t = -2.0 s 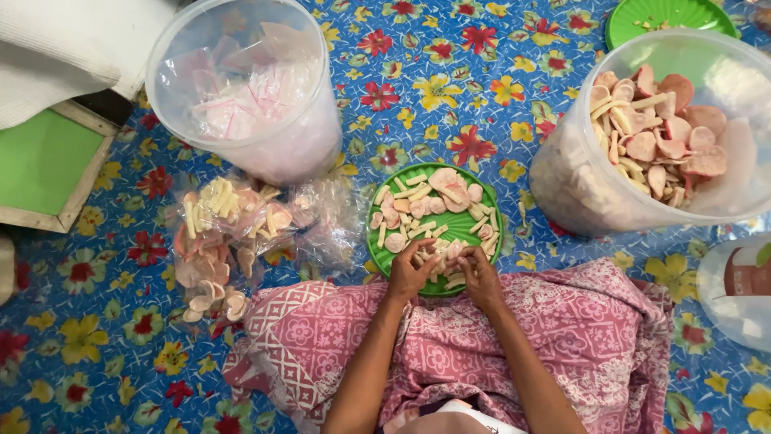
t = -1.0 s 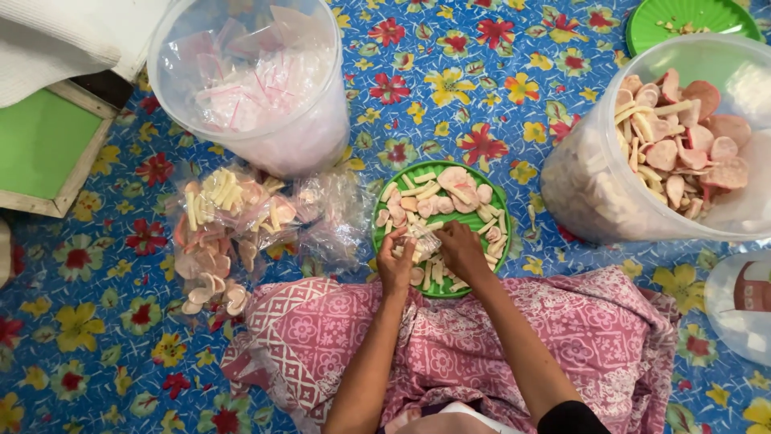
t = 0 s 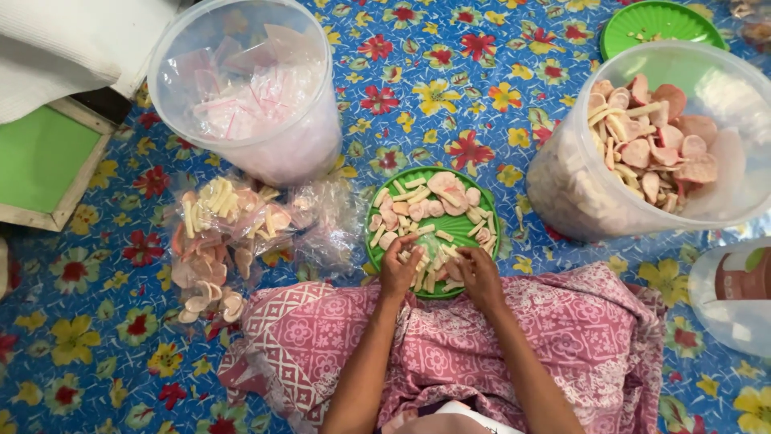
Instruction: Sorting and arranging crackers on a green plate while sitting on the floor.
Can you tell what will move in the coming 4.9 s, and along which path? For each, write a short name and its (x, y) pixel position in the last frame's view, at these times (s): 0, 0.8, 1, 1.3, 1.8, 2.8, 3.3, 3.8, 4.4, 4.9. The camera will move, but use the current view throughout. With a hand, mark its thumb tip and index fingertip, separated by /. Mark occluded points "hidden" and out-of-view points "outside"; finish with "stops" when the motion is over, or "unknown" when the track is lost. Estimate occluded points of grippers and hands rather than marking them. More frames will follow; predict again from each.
left hand: (421, 247)/(416, 234) (433, 262)/(426, 243) (435, 263)/(431, 253) (432, 256)/(430, 251) (435, 252)/(432, 249) (437, 253)/(438, 249) (441, 266)/(437, 254) (441, 263)/(437, 253) (435, 253)/(434, 250) (440, 258)/(437, 254)
right hand: (456, 260)/(457, 251) (455, 265)/(454, 256) (459, 262)/(456, 254) (457, 262)/(453, 254) (455, 260)/(451, 255) (444, 271)/(443, 266) (450, 265)/(448, 264) (449, 262)/(446, 259) (437, 271)/(436, 266) (444, 265)/(447, 262)

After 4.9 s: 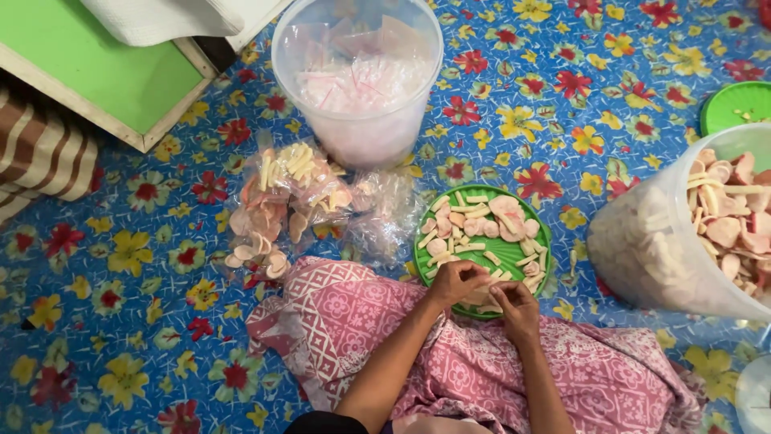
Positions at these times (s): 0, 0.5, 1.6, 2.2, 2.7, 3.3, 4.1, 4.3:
small clear plastic bag of crackers: (479, 294) (483, 296) (433, 249) (294, 171) stops
small clear plastic bag: hidden hidden hidden hidden hidden (397, 225) (470, 281) (490, 285)
left hand: (492, 280)/(488, 274) (490, 291)/(488, 288) (421, 238)/(420, 239) (304, 188)/(284, 167) (386, 216)/(386, 204) (377, 224)/(376, 218) (436, 269)/(441, 261) (412, 252)/(412, 242)
right hand: (492, 287)/(496, 285) (492, 292)/(492, 293) (513, 279)/(505, 286) (505, 278)/(498, 282) (503, 278)/(498, 282) (502, 277)/(497, 279) (514, 280)/(508, 283) (529, 280)/(525, 283)

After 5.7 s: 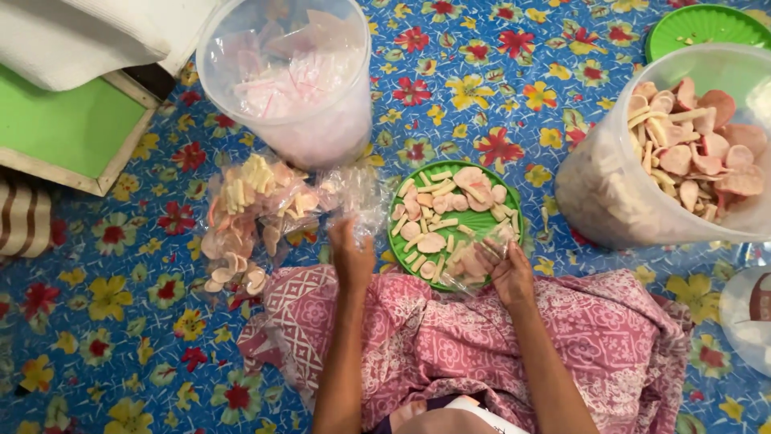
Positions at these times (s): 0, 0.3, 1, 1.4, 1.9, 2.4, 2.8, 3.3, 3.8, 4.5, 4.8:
small clear plastic bag: (477, 259) (483, 258) (491, 251) (461, 263) (463, 268) (455, 266) (455, 263) (453, 265) (461, 265) stops
empty clear plastic bag: hidden (463, 271) (382, 232) (364, 225) (364, 225) (364, 225) (364, 225) (364, 225) hidden hidden hidden
left hand: (369, 237)/(356, 217) (464, 271)/(456, 241) (373, 236)/(364, 225) (446, 256)/(439, 229) (466, 267)/(458, 247) (445, 247)/(446, 245) (444, 243)/(444, 243) (438, 238)/(436, 244) (434, 241)/(425, 228) (466, 269)/(464, 266) (459, 263)/(457, 259)
right hand: (513, 244)/(508, 245) (519, 245)/(514, 245) (518, 242)/(513, 243) (477, 255)/(477, 260) (473, 260)/(473, 261) (463, 266)/(466, 259) (463, 260)/(465, 257) (466, 262)/(467, 257) (473, 262)/(472, 260) (461, 266)/(462, 266) (471, 258)/(472, 257)

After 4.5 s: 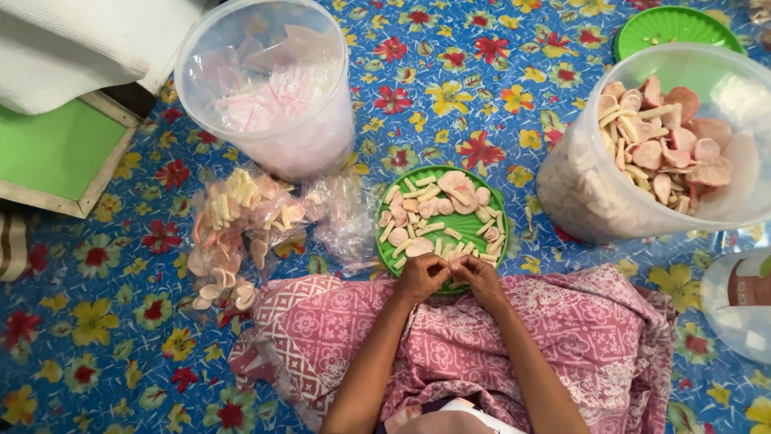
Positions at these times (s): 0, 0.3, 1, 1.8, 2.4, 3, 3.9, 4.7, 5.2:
small clear plastic bag: (451, 268) (451, 264) (447, 262) (447, 266) (447, 266) (424, 245) (432, 247) (447, 261) (445, 264)
pink round cracker: (463, 193) (463, 193) (463, 193) (463, 193) (463, 193) (469, 207) (480, 229) (449, 259) hidden
left hand: (453, 269)/(451, 266) (445, 264)/(444, 260) (437, 253)/(441, 244) (449, 265)/(446, 248) (444, 258)/(442, 252) (416, 237)/(413, 236) (422, 242)/(418, 240) (444, 263)/(443, 250) (449, 268)/(448, 250)
right hand: (448, 266)/(449, 266) (457, 258)/(458, 257) (457, 263)/(458, 252) (454, 269)/(453, 261) (452, 270)/(447, 262) (440, 212)/(433, 202) (468, 239)/(483, 213) (456, 261)/(457, 250) (449, 262)/(454, 255)

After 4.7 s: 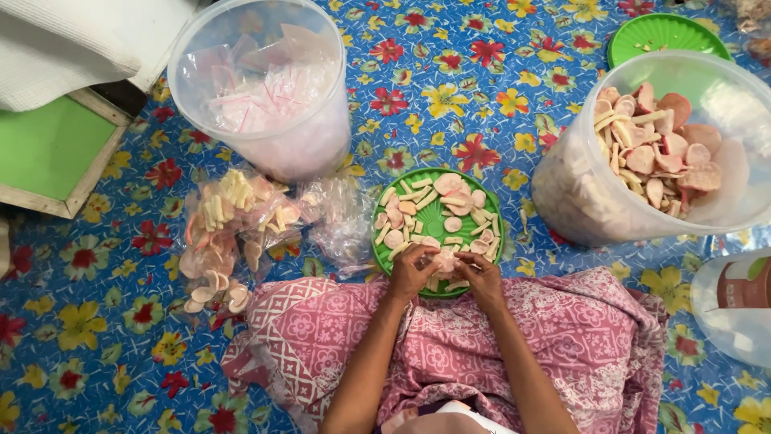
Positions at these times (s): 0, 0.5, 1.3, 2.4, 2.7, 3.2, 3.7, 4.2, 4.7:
small clear plastic bag: (445, 263) (443, 266) (432, 251) (442, 256) (444, 259) (443, 260) (442, 264) (445, 263) (436, 254)
left hand: (442, 264)/(441, 252) (447, 269)/(445, 252) (427, 249)/(427, 239) (428, 251)/(424, 235) (438, 260)/(433, 238) (443, 265)/(431, 228) (444, 268)/(438, 234) (440, 256)/(438, 238) (418, 247)/(417, 236)
right hand: (453, 262)/(455, 251) (446, 263)/(452, 256) (476, 237)/(471, 230) (471, 254)/(474, 247) (466, 256)/(469, 249) (463, 257)/(467, 252) (452, 260)/(459, 250) (461, 255)/(465, 251) (468, 255)/(475, 248)

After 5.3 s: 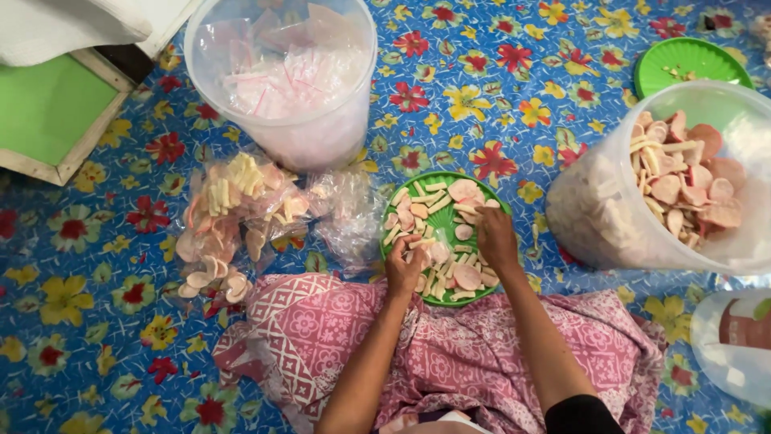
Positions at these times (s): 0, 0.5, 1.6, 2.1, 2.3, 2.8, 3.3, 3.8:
small clear plastic bag: (434, 252) (433, 250) (451, 266) stops
left hand: (420, 246)/(418, 235) (420, 245)/(419, 235) (436, 256)/(436, 243) (446, 264)/(446, 245) (448, 263)/(447, 243) (441, 264)/(435, 236) (442, 263)/(434, 238) (443, 263)/(427, 234)
right hand: (481, 225)/(474, 211) (470, 230)/(469, 218) (474, 274)/(469, 266) (461, 273)/(464, 264) (467, 268)/(469, 262) (458, 272)/(466, 263) (457, 276)/(467, 266) (457, 281)/(465, 275)

